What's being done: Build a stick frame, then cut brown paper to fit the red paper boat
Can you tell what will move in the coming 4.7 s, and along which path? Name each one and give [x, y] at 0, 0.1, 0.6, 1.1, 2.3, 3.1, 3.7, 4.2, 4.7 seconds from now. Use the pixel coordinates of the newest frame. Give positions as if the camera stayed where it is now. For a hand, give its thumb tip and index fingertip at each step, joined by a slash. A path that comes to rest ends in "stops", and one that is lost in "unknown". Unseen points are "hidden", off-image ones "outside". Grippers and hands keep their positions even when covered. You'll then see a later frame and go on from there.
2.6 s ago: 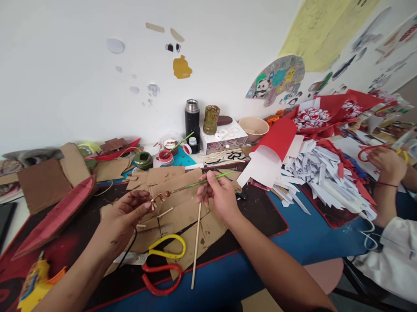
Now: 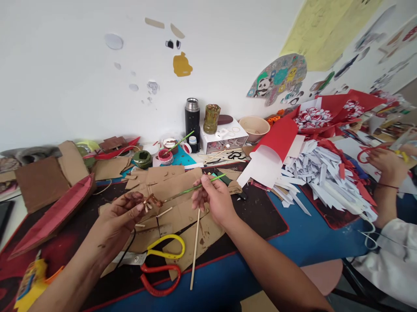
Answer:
small brown cardboard piece with stick legs: [149, 203] [146, 202] [153, 203] [152, 204] [149, 205] [155, 206] [155, 205] [155, 206] [155, 195]
left hand: [146, 204]/[140, 197] [144, 204]/[138, 197] [149, 206]/[143, 199] [150, 206]/[142, 199] [154, 210]/[142, 201] [155, 216]/[147, 198] [153, 213]/[145, 197] [151, 210]/[145, 196] [153, 198]/[150, 188]

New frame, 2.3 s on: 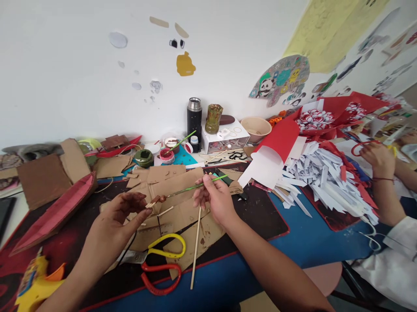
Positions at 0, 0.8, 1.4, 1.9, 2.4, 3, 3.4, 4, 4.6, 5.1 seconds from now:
green-handled paintbrush: [193, 187] [194, 188] [194, 187] [193, 189] [199, 185] [199, 186] stops
small brown cardboard piece with stick legs: [151, 204] [157, 205] [157, 204] [157, 205] [157, 194] [157, 195] [159, 198] stops
left hand: [156, 209]/[144, 200] [157, 215]/[149, 197] [155, 211]/[147, 196] [153, 209]/[147, 195] [155, 197]/[152, 187] [155, 199]/[151, 190] [154, 201]/[155, 188] [146, 198]/[162, 192] [155, 197]/[165, 197] [151, 201]/[159, 188]
right hand: [204, 174]/[197, 184] [203, 174]/[196, 185] [204, 174]/[197, 185] [202, 176]/[194, 187] [208, 173]/[201, 183] [209, 174]/[201, 184] [209, 174]/[202, 184] [212, 173]/[204, 183] stops

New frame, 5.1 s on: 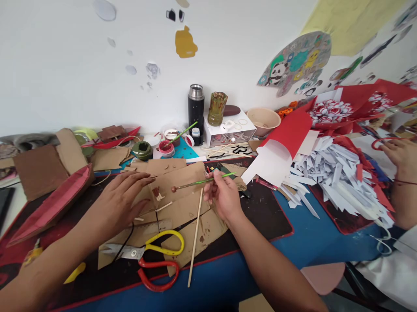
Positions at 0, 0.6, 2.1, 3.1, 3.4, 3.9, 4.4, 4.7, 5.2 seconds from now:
green-handled paintbrush: [202, 182] [196, 185] [194, 185] [191, 185] stops
small brown cardboard piece with stick legs: [157, 193] [157, 193] [157, 192] [151, 195] [151, 196] [152, 197] [150, 196] [149, 197] [151, 194]
left hand: [148, 197]/[157, 183] [149, 196]/[152, 192] [149, 194]/[151, 195] [145, 195]/[144, 197] stops
right hand: [215, 168]/[207, 178] [205, 172]/[204, 181] [204, 170]/[199, 181] [201, 172]/[196, 182] stops

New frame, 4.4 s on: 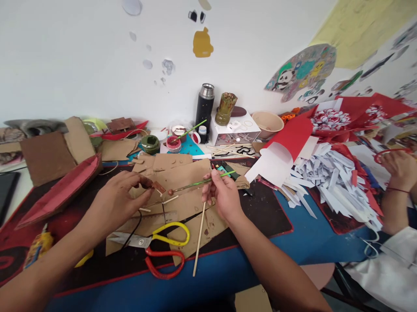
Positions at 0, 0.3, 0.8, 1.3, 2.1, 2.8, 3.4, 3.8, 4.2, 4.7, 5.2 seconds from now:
left hand: [152, 188]/[150, 188] [155, 189]/[152, 189] [156, 188]/[151, 190] [160, 191]/[154, 195] [155, 189]/[150, 194] [159, 192]/[153, 197] [160, 194]/[156, 199] [155, 193]/[148, 197] stops
right hand: [212, 168]/[205, 179] [211, 167]/[203, 178] [212, 168]/[204, 179] [206, 171]/[197, 182] [210, 172]/[200, 183] [207, 171]/[198, 182] [204, 171]/[195, 183] [212, 172]/[204, 182] stops

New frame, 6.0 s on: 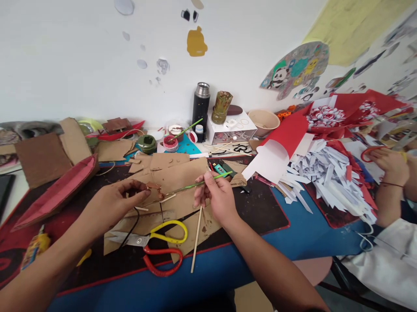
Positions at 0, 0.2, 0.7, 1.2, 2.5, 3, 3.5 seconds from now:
small brown cardboard piece with stick legs: [154, 187] [155, 187] [153, 191] [154, 191] [153, 196] [153, 194] hidden

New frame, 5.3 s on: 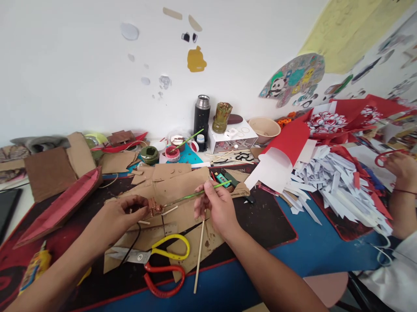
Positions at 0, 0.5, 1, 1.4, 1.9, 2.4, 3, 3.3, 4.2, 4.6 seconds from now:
green-handled paintbrush: [194, 196] [193, 196] [196, 195] [197, 193] [197, 194] [201, 191] [200, 195] [203, 193] stops
small brown cardboard piece with stick legs: [154, 206] [155, 206] [155, 206] [155, 206] [157, 205] [160, 207] [157, 205] [151, 200] [163, 191] [163, 192]
left hand: [152, 205]/[151, 210] [155, 204]/[152, 211] [153, 203]/[149, 209] [150, 204]/[147, 210] [151, 206]/[147, 210] [150, 207]/[147, 210] [148, 205]/[143, 209] [145, 200]/[139, 204] [158, 191]/[154, 196] [159, 192]/[153, 197]
right hand: [206, 180]/[196, 193] [207, 180]/[197, 192] [208, 180]/[200, 191] [210, 179]/[200, 190] [209, 180]/[200, 191] [213, 179]/[204, 189] [212, 181]/[202, 191] [215, 181]/[205, 191] stops

